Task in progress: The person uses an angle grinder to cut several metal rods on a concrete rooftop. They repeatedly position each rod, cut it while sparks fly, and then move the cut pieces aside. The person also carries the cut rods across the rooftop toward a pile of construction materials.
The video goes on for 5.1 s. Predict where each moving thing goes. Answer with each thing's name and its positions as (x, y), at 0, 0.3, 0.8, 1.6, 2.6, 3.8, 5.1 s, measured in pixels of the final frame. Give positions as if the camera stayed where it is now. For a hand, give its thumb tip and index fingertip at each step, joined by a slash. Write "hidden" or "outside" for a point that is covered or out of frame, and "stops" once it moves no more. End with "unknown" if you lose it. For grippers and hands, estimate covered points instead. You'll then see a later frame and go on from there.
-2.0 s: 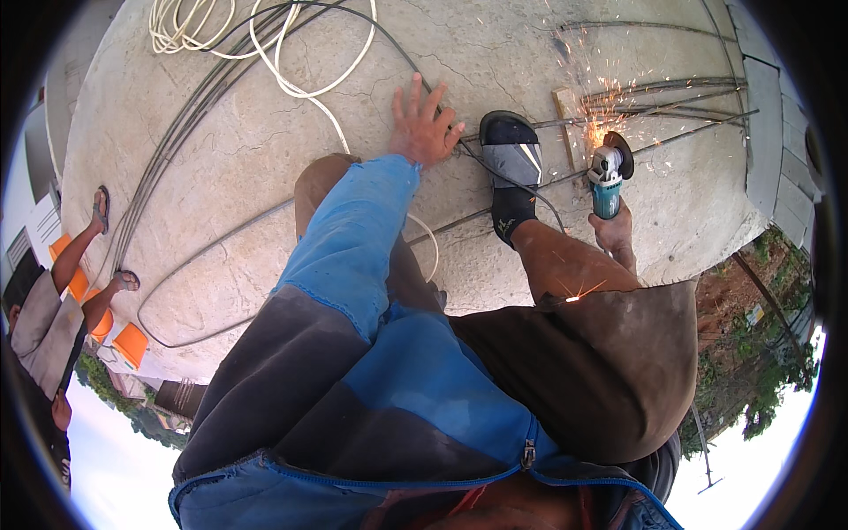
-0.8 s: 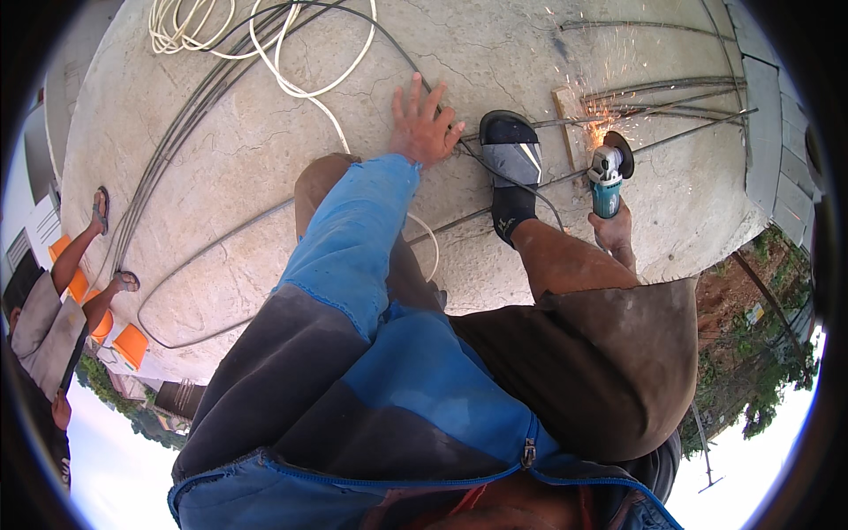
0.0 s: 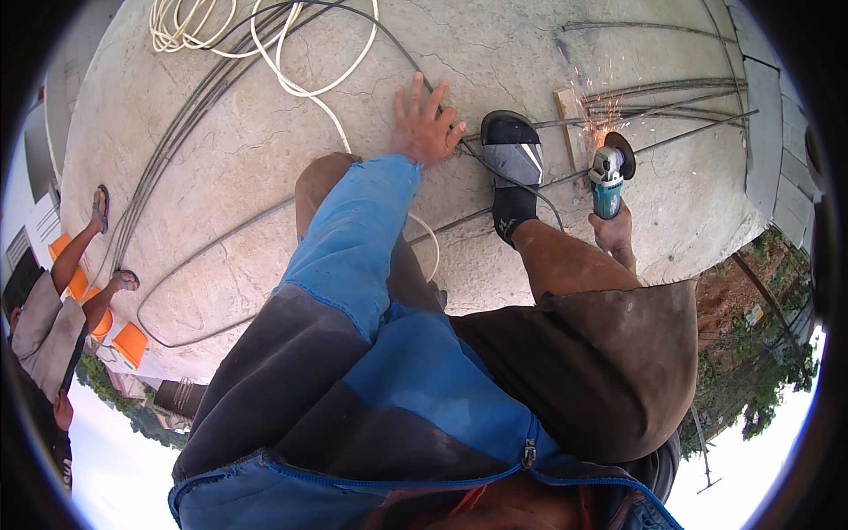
teal angle grinder: (608, 179) (608, 180) (665, 195) (732, 294) (674, 244) (635, 283) (641, 246)
long U-bent steel rod: (458, 223) (458, 223) (458, 223) (529, 132) (232, 253) (568, 219) (639, 195)
right hand: (594, 214)/(603, 202) (593, 214)/(603, 202) (631, 209)/(643, 208) (695, 275)/(697, 268) (621, 228)/(625, 215) (609, 274)/(615, 277) (611, 239)/(626, 255)

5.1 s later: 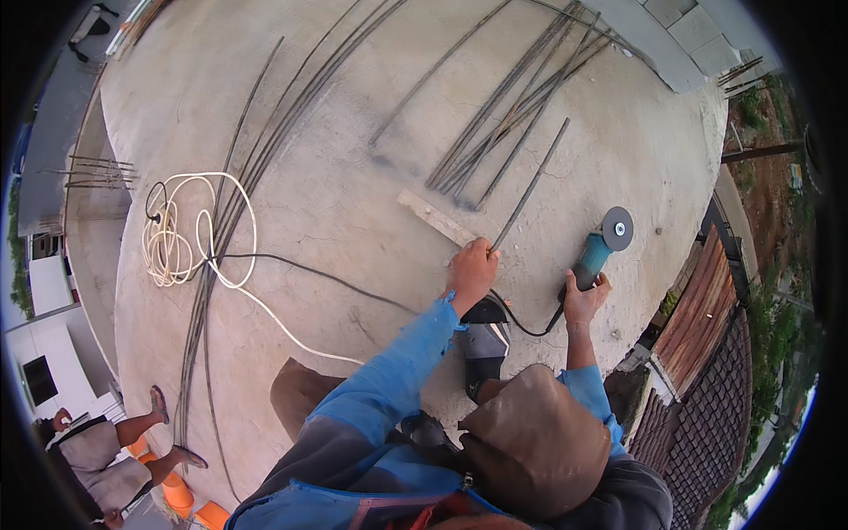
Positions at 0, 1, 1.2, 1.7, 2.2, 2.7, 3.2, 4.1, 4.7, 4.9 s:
long U-bent steel rod: (510, 223) (488, 278) (479, 284) (484, 286) (492, 268) (462, 333) (486, 311) (469, 277) (464, 275) (474, 272)
white extension cord: (186, 241) (186, 241) (186, 241) (186, 241) (194, 233) (226, 215) (212, 245) (231, 188) (243, 169) (236, 166)
black power cable: (338, 280) (338, 280) (338, 280) (338, 280) (338, 280) (338, 280) (338, 280) (392, 262) (387, 257) (383, 252)
left hand: (495, 252)/(486, 251) (228, 194)/(213, 192) (225, 198)/(214, 201) (257, 202)/(251, 213) (319, 159)/(297, 165) (302, 199)/(285, 200) (243, 316)/(234, 317) (267, 214)/(260, 218) (331, 209)/(322, 208) (326, 208)/(310, 201)
right hand: (571, 272)/(601, 273) (498, 264)/(502, 264) (494, 274)/(498, 276) (479, 286)/(485, 292) (518, 234)/(520, 240) (540, 232)/(549, 227) (497, 305)/(500, 288) (540, 213)/(548, 195) (552, 181)/(555, 165) (557, 186)/(560, 167)

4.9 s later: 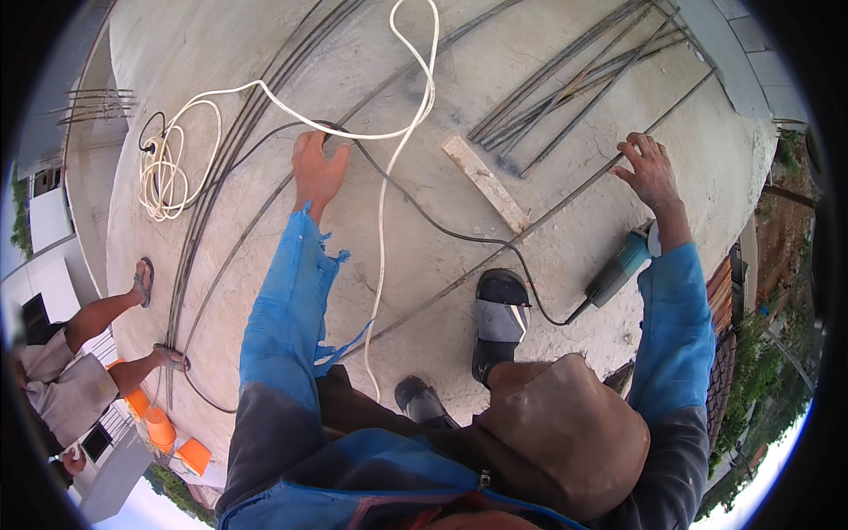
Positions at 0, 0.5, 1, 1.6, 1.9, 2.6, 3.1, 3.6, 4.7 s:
long U-bent steel rod: (510, 244) (523, 262) (506, 267) (506, 267) (506, 267) (511, 243) (501, 257) (483, 253) (486, 258)
white extension cord: (252, 86) (262, 94) (184, 206) (176, 175) stops
black power cable: (411, 201) (419, 195) (360, 285) (392, 330) stops
left hand: (352, 142)/(334, 132) (335, 132)/(338, 129) (199, 323)/(202, 325) (222, 365)/(207, 366) (241, 202)/(232, 194) (250, 155)/(243, 155) (293, 163)/(289, 164) (352, 181)/(333, 175) (402, 203)/(362, 174)
right hand: (617, 173)/(624, 153) (573, 204)/(575, 194) (530, 254)/(527, 238) (545, 311)/(544, 306) (533, 261)/(533, 265) (501, 245)/(504, 256) (520, 242)/(518, 244) (516, 228)/(526, 235) (521, 240)/(537, 225)

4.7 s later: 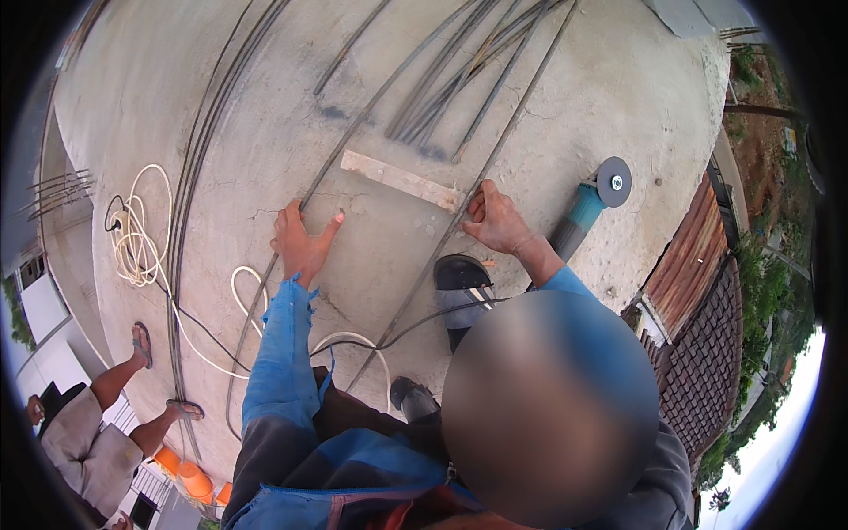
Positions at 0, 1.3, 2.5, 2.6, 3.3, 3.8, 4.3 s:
long U-bent steel rod: (440, 246) (447, 265) (455, 206) (460, 204) (341, 190) (328, 210) (316, 204)
left hand: (340, 217)/(298, 200) (304, 207)/(271, 199) (303, 182)/(277, 168) (307, 185)/(279, 168) (350, 227)/(319, 205) (330, 224)/(317, 203) (309, 205)/(303, 202)
right hand: (464, 221)/(477, 202) (457, 226)/(484, 190) (454, 211)/(488, 171) (457, 215)/(489, 175) (421, 201)/(429, 175) (331, 218)/(329, 193) (319, 209)/(317, 184)

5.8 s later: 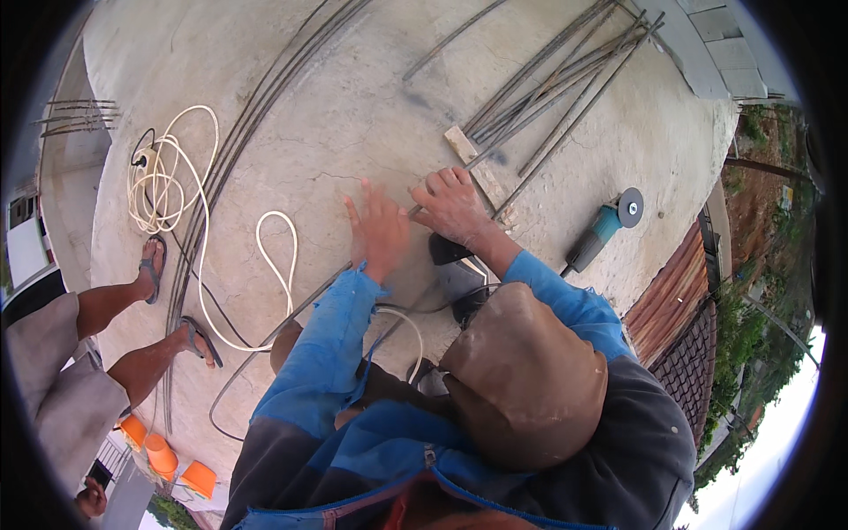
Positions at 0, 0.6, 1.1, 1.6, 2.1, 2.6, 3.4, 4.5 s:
long U-bent steel rod: (413, 212) (460, 170) (432, 196) (436, 200) (430, 197) (431, 196) (431, 199) (436, 185)
left hand: (401, 208)/(393, 206) (401, 208)/(397, 179) (404, 212)/(406, 187) (405, 219)/(406, 195) (401, 216)/(402, 193) (401, 213)/(404, 190) (403, 215)/(405, 190) (403, 208)/(400, 183)
right hand: (418, 217)/(421, 197) (418, 224)/(420, 197) (506, 200)/(513, 182) (497, 82)/(499, 56) (523, 70)/(517, 52) (530, 112)/(521, 99) (542, 111)/(535, 107) (586, 223)/(610, 242)

